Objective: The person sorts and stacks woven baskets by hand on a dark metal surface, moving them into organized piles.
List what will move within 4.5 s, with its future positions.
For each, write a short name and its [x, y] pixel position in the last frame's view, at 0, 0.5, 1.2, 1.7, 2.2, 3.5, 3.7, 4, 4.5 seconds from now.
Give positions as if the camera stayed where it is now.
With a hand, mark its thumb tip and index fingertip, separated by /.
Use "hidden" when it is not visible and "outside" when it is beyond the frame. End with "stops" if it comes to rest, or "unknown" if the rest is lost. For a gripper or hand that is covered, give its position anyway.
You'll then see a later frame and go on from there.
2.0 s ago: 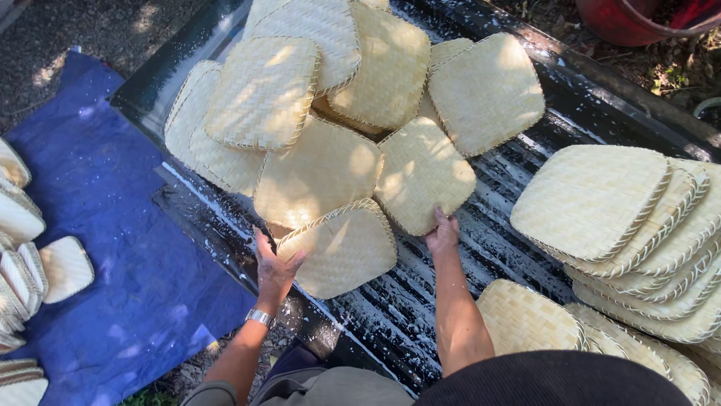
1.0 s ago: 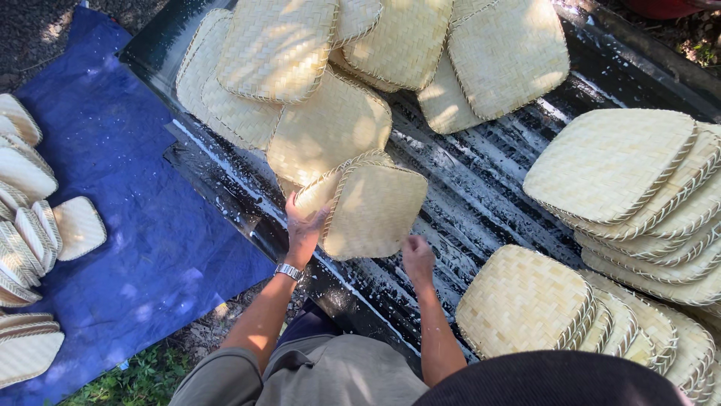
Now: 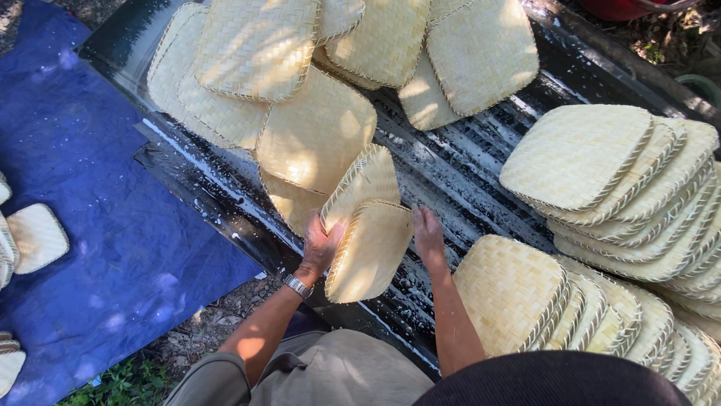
small square woven basket: [370, 250] [421, 267] [396, 288] [600, 178] [612, 147] hidden hidden hidden hidden
square woven basket with stitched rim: [363, 185] [407, 254] [408, 286] [546, 183] [495, 193] stops
pale square woven basket: [483, 52] [483, 52] [483, 52] [483, 52] [483, 52] [521, 75] [525, 111] stops
left hand: [343, 220]/[334, 207] [397, 308]/[400, 261] [379, 291]/[407, 266] [338, 216]/[338, 190] [322, 222]/[317, 201] [305, 218]/[305, 211] stops
right hand: [415, 208]/[412, 207] [452, 252]/[425, 239] [407, 308]/[423, 258] [531, 198]/[578, 207] [530, 171]/[574, 159] [521, 112]/[540, 109] [527, 138]/[556, 139] [530, 138]/[574, 121] [454, 169]/[469, 152]

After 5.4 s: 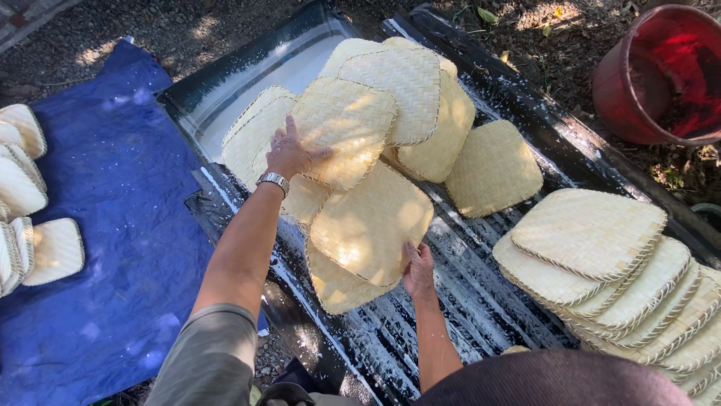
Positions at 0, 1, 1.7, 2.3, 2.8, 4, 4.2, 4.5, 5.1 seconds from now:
large square woven basket: [339, 132] [338, 161] [384, 259] [424, 245] [436, 256] [418, 232] [454, 265] [500, 325] [469, 353]
large tan woven basket: [372, 222] [376, 243] [387, 332] [423, 329] [412, 326] [442, 316] [493, 369] [587, 395] outside
small yellowish woven basket: [341, 284] [341, 284] [341, 284] [341, 284] [341, 284] [376, 315] [372, 295] [391, 287] [456, 366]
left hand: [333, 155]/[287, 115] [280, 160]/[287, 160] [344, 267]/[337, 249] [367, 270]/[368, 254] [375, 249]/[367, 232] [354, 256]/[348, 262] [367, 283]/[354, 276] [367, 268]/[367, 257] [440, 342]/[432, 328]
right hand: [409, 244]/[410, 240] [400, 257]/[395, 245] [421, 296]/[405, 282] [444, 293]/[450, 280] [434, 316]/[437, 301] [447, 281]/[463, 273] [494, 336]/[510, 316] [532, 390]/[567, 382] [482, 390]/[550, 402]

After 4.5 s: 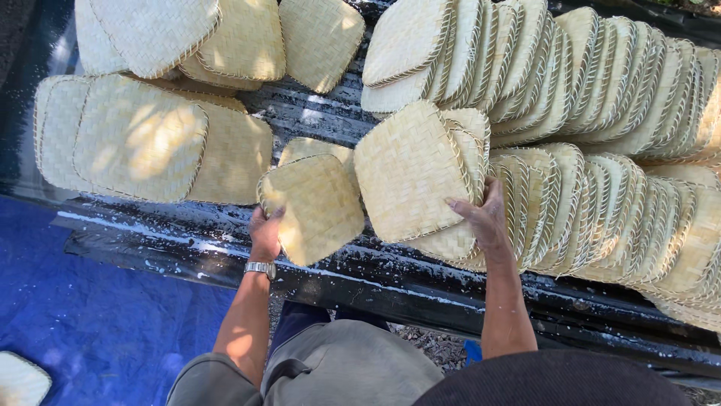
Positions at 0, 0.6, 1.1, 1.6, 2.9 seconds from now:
large square woven basket: [411, 171] [407, 211] [406, 237] [396, 258] [396, 258]
large tan woven basket: [464, 169] [460, 212] [499, 221] stops
small yellowish woven basket: [313, 209] [410, 302] [469, 327] [469, 261] [429, 196]
left hand: [285, 208]/[279, 200] [352, 218]/[341, 213] [391, 233]/[383, 221] [352, 247]/[361, 233] [386, 200]/[377, 191]
right hand: [447, 201]/[477, 175] [424, 231]/[476, 200] [414, 235]/[438, 197] [428, 218]/[436, 222] [462, 265]/[431, 251]

